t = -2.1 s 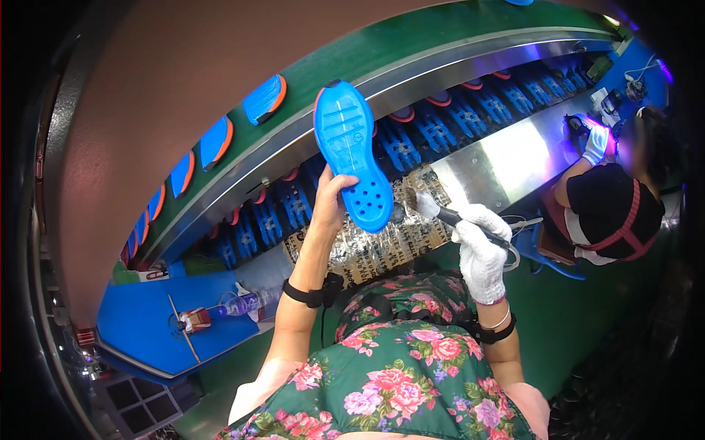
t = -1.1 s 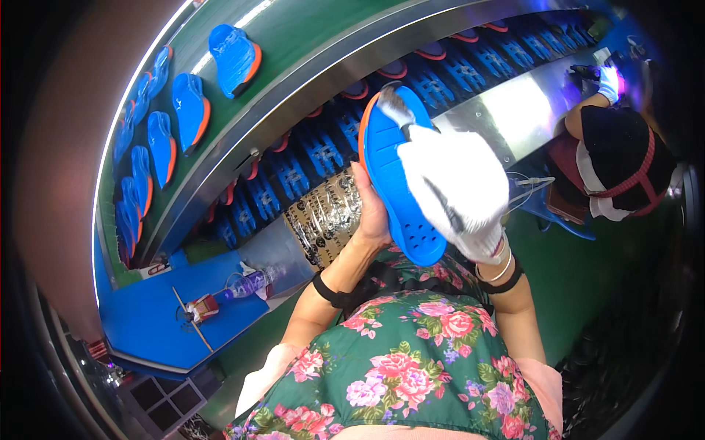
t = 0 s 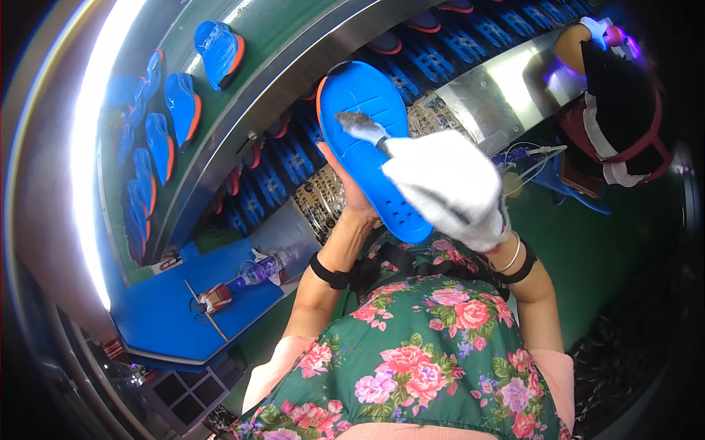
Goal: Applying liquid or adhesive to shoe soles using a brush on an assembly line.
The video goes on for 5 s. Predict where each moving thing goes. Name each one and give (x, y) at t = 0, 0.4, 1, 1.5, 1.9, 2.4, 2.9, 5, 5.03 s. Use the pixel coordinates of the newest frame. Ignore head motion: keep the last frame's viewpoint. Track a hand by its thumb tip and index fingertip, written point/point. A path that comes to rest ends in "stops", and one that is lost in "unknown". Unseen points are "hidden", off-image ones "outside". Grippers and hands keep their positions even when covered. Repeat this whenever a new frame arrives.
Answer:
blue shoe sole with orange trim: (372, 152) (360, 140) (339, 126) (352, 116) (386, 124) (316, 41) (328, 78) (351, 117) (352, 116)
black-handled glue brush: (388, 146) (386, 160) (389, 167) (387, 181) (386, 203) (436, 118) (423, 90) (388, 159) (386, 166)
left hand: (311, 149)/(375, 115) (299, 143)/(380, 118) (287, 130)/(362, 101) (285, 107)/(374, 90) (324, 87)/(411, 107) (256, 26)/(299, 3) (282, 111)/(341, 75) (318, 125)/(387, 100) (318, 124)/(390, 100)
right hand: (408, 187)/(395, 170) (402, 196)/(388, 180) (405, 201)/(396, 187) (403, 210)/(389, 202) (404, 229)/(389, 220) (452, 124)/(443, 109) (450, 90)/(434, 76) (403, 190)/(395, 176) (402, 195)/(392, 183)

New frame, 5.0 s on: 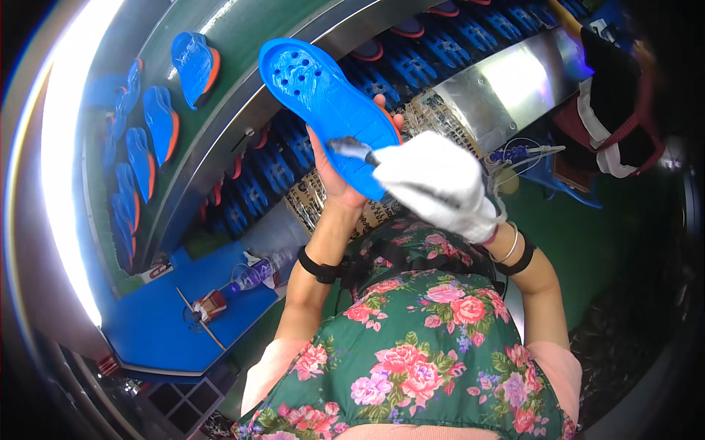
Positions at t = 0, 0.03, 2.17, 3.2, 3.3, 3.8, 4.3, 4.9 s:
blue shoe sole with orange trim: (335, 117) (336, 115) (419, 101) (328, 58) (287, 43) (228, 21) stops
black-handled glue brush: (374, 159) (373, 167) (399, 191) (480, 105) (471, 106) (439, 140) (433, 153) (456, 157)
left hand: (301, 126)/(372, 97) (301, 125)/(374, 98) (365, 102)/(426, 107) (264, 89)/(362, 53) (207, 72)/(312, 12) (218, 47)/(270, 11) outside (289, 47)/(274, 56)
right hand: (391, 191)/(383, 177) (390, 196)/(379, 184) (420, 209)/(413, 196) (487, 124)/(485, 110) (483, 119)/(481, 105) (448, 146)/(444, 137) (444, 157)/(439, 148) (466, 162)/(462, 151)

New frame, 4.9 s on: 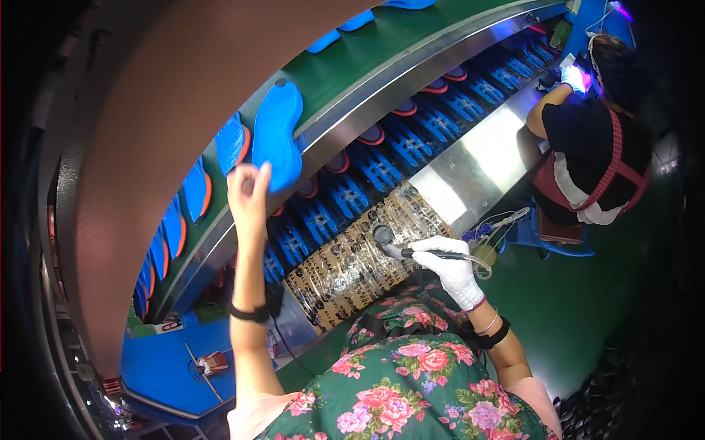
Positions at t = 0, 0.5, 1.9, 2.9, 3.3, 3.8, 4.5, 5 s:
blue shoe sole with orange trim: (277, 134) (328, 219) (344, 239) (315, 229) (316, 224) (347, 225) (355, 236) (372, 244)
black-handled glue brush: (410, 253) (395, 250) (336, 217) (337, 260) (341, 269) (342, 300) (369, 268) (384, 260)
left hand: (271, 171)/(262, 177) (330, 242)/(342, 211) (290, 232)/(338, 202) (274, 229)/(340, 222) (276, 220)/(336, 211) (300, 197)/(367, 205) (325, 206)/(372, 213) (344, 239)/(380, 234)
right hand: (419, 257)/(415, 248) (409, 261)/(406, 247) (353, 244)/(343, 231) (350, 287)/(338, 274) (358, 293)/(345, 284) (360, 321)/(344, 312) (381, 278)/(375, 266) (396, 271)/(391, 262)

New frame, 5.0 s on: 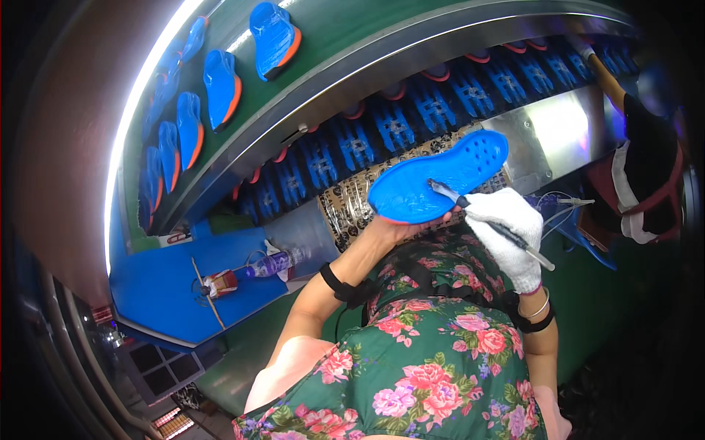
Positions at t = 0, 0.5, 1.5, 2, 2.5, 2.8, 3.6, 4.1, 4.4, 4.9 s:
blue shoe sole with orange trim: (437, 180) (434, 171) (415, 140) (405, 128) (399, 123) (412, 119) (453, 143) (467, 166) (470, 170) (453, 137)
black-handled glue brush: (464, 203) (469, 176) (447, 149) (428, 195) (428, 197) (427, 201) (428, 207) (428, 233) (428, 236) (421, 221)
left hand: (408, 167)/(448, 172) (392, 175)/(452, 162) (391, 144)/(446, 130) (367, 134)/(442, 119) (360, 124)/(432, 115) (363, 121)/(435, 120) (403, 124)/(455, 144) (430, 146)/(461, 166) (434, 150)/(463, 169) (404, 123)/(461, 139)
right hand: (473, 219)/(473, 207) (476, 205)/(479, 192) (458, 187)/(458, 168) (447, 210)/(444, 195) (441, 224)/(438, 211) (441, 228)/(437, 215) (444, 240)/(431, 228) (444, 262)/(432, 250) (444, 265)/(433, 254) (437, 243)/(436, 229)

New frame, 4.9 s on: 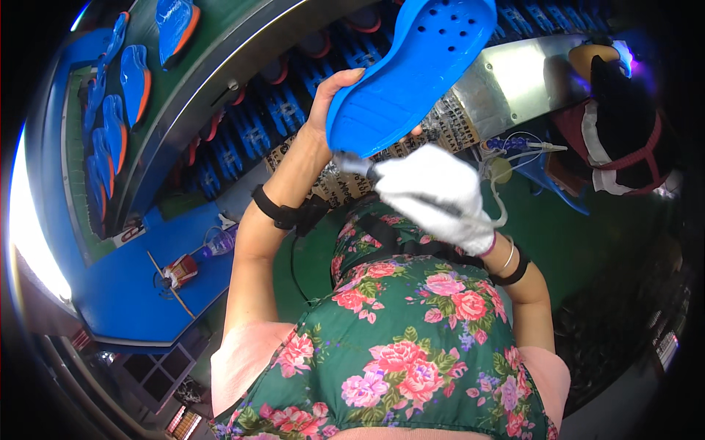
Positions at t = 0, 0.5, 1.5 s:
blue shoe sole with orange trim: (408, 77) (404, 108) outside
black-handled glue brush: (376, 174) (474, 57) (415, 138)
left hand: (349, 65)/(418, 80) (363, 98)/(420, 110) (187, 18)/outside
right hand: (397, 197)/(394, 182) (474, 84)/(475, 65) (424, 147)/(421, 135)

